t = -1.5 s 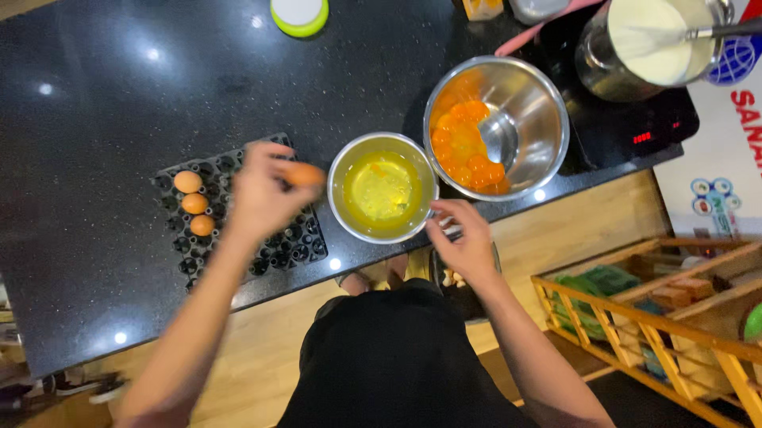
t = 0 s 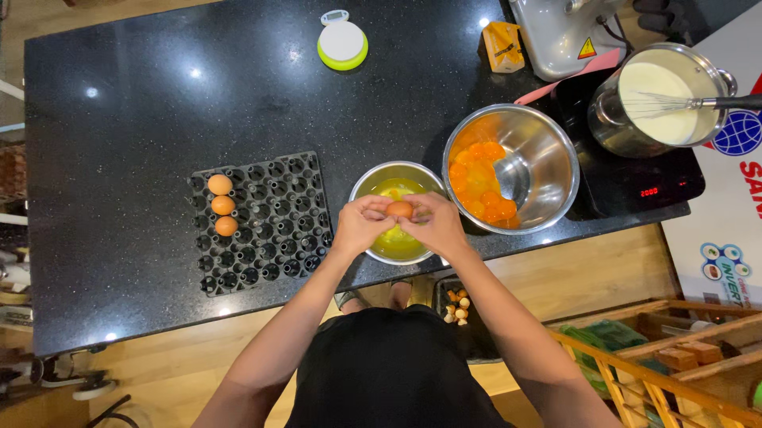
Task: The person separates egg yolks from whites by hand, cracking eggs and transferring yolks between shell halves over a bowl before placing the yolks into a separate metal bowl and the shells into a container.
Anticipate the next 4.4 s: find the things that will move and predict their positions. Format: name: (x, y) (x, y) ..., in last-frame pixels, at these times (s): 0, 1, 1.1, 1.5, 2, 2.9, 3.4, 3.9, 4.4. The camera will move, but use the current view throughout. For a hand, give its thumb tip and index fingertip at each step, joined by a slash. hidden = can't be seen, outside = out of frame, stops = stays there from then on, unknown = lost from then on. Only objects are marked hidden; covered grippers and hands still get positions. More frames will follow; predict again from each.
brown egg: (399, 210) (399, 213) (401, 214) (406, 211) (411, 219) (418, 205) (408, 202) (408, 205) (412, 196)
left hand: (393, 220)/(390, 203) (391, 219)/(390, 205) (393, 219)/(391, 206) (398, 214)/(395, 205) (415, 210)/(403, 203) (388, 205)/(394, 188) (393, 211)/(396, 192) (388, 209)/(393, 191) (383, 206)/(384, 189)
right hand: (399, 220)/(404, 198) (394, 220)/(397, 201) (396, 221)/(399, 201) (404, 217)/(409, 199) (419, 215)/(411, 204) (428, 210)/(424, 193) (418, 210)/(416, 191) (417, 212)/(415, 193) (411, 210)/(419, 188)

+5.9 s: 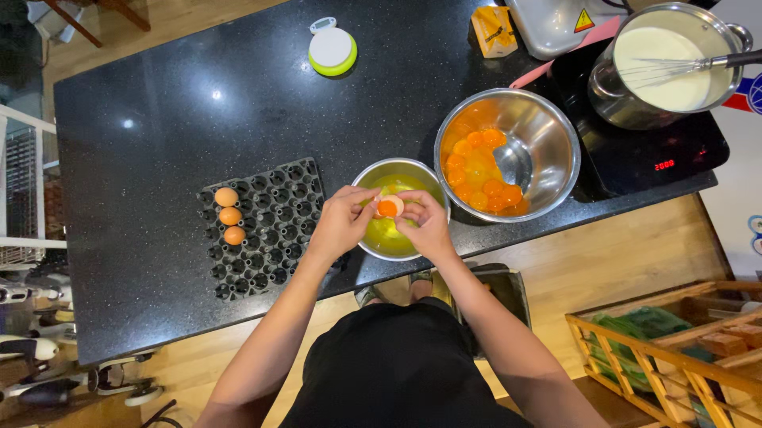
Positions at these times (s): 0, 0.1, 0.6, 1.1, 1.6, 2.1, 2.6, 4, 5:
brown egg: (391, 207) (390, 207) (403, 195) (400, 193) (390, 204) (363, 226) (348, 222) (346, 207) (351, 222)
eggshell half: (376, 204) (375, 205) (372, 201) (381, 202) (360, 200) (345, 203) (336, 205) (322, 204) (317, 208)
left hand: (373, 203)/(378, 190) (371, 204)/(376, 191) (366, 203)/(370, 188) (373, 207)/(377, 189) (353, 204)/(357, 189) (340, 207)/(341, 191) (329, 208)/(331, 192) (317, 208)/(316, 193) (311, 212)/(311, 197)
right hand: (395, 220)/(399, 195) (397, 220)/(400, 196) (406, 204)/(410, 187) (406, 204)/(406, 183) (393, 212)/(393, 194) (369, 233)/(363, 215) (353, 229)/(352, 215) (344, 215)/(353, 205) (356, 232)/(355, 214)

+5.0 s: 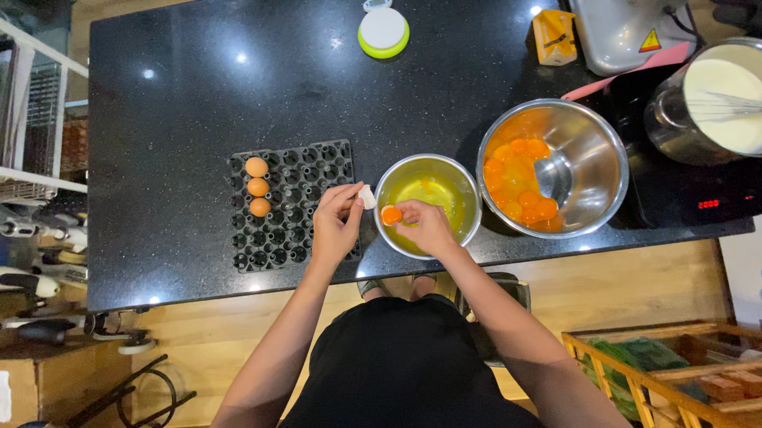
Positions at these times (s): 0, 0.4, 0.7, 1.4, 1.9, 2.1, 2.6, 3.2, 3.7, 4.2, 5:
brown egg: (392, 215) (386, 198) (387, 186) (377, 212) (389, 189) (398, 192) (406, 193) (408, 192) (411, 196) (414, 202) (436, 183)
eggshell half: (367, 196) (359, 198) (357, 199) (351, 198) (354, 199) (373, 196) (387, 197) (389, 196) (393, 199) (401, 204) (396, 200)
left hand: (360, 199)/(361, 185) (351, 202)/(353, 186) (351, 202)/(352, 187) (345, 202)/(346, 188) (349, 203)/(350, 188) (365, 200)/(368, 185) (380, 200)/(384, 184) (381, 200)/(386, 183) (386, 203)/(388, 185) (394, 207)/(396, 191) (389, 202)/(392, 186)
right hand: (396, 225)/(397, 207) (385, 207)/(395, 195) (384, 193)/(396, 186) (381, 222)/(381, 205) (393, 202)/(396, 185) (402, 204)/(404, 186) (411, 205)/(413, 187) (411, 204)/(414, 185) (414, 209)/(415, 188) (419, 215)/(418, 193) (443, 196)/(441, 177)

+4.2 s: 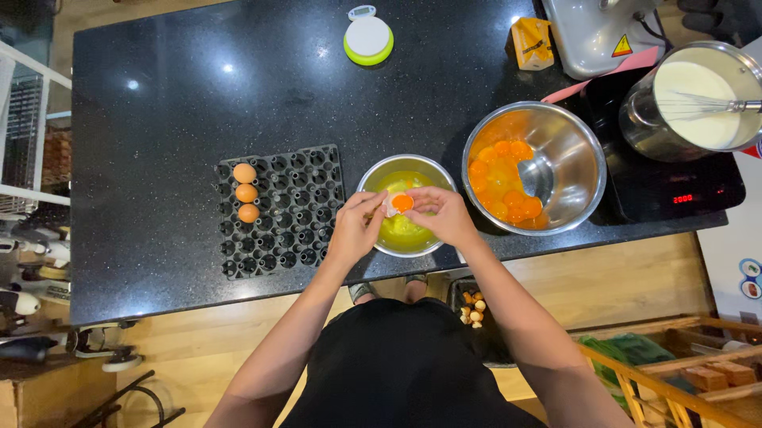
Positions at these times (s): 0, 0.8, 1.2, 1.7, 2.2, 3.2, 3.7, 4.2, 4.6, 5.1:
brown egg: (402, 202) (423, 184) (413, 187) (404, 186) (490, 165) (540, 198) hidden hidden hidden hidden
eggshell half: (389, 204) (384, 200) (395, 194) (387, 194) (386, 201) (530, 193) hidden hidden hidden hidden
brown egg: (248, 213) (248, 213) (248, 213) (248, 213) (248, 213) (248, 213) (248, 213) (237, 209) (408, 223) (431, 217)
left hand: (383, 207)/(385, 192) (378, 203)/(381, 186) (389, 198)/(389, 180) (384, 197)/(383, 180) (381, 202)/(382, 187) (532, 192)/(541, 173) (350, 203)/(343, 190) (253, 210)/(229, 205) (411, 229)/(398, 206) (394, 224)/(387, 209)
right hand: (407, 215)/(406, 194) (431, 196)/(428, 178) (419, 199)/(419, 181) (410, 197)/(412, 181) (484, 175)/(494, 158) (522, 198)/(538, 176) (526, 301)/(553, 290) (470, 232)/(478, 219) (410, 240)/(411, 210) (433, 233)/(429, 206)

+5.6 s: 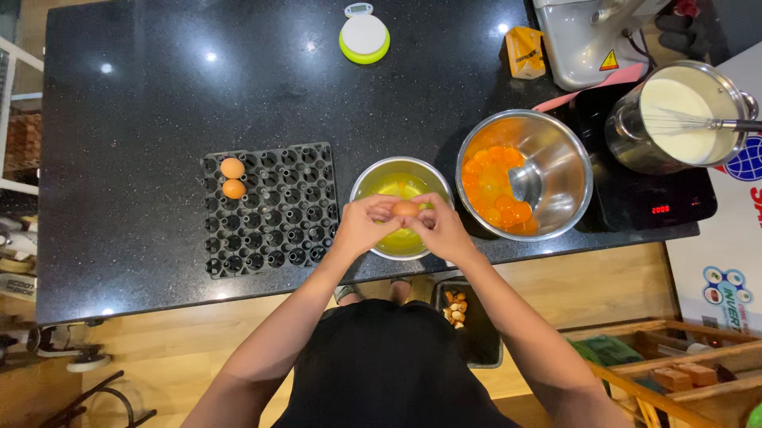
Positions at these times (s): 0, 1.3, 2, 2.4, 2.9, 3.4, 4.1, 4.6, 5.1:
brown egg: (405, 209) (424, 212) (407, 208) (410, 207) (409, 205) (408, 198) (407, 195) (408, 195) (410, 181)
left hand: (402, 220)/(399, 201) (402, 227)/(402, 206) (402, 216)/(397, 200) (404, 213)/(398, 199) (398, 212)/(398, 195) (401, 208)/(398, 186) (399, 207)/(396, 185) (406, 206)/(405, 182) (404, 196)/(407, 174)
right hand: (407, 222)/(413, 203) (425, 224)/(422, 203) (404, 219)/(405, 196) (408, 216)/(410, 196) (420, 206)/(419, 190) (434, 199)/(429, 182) (436, 202)/(431, 182) (426, 208)/(429, 187) (440, 204)/(442, 184)

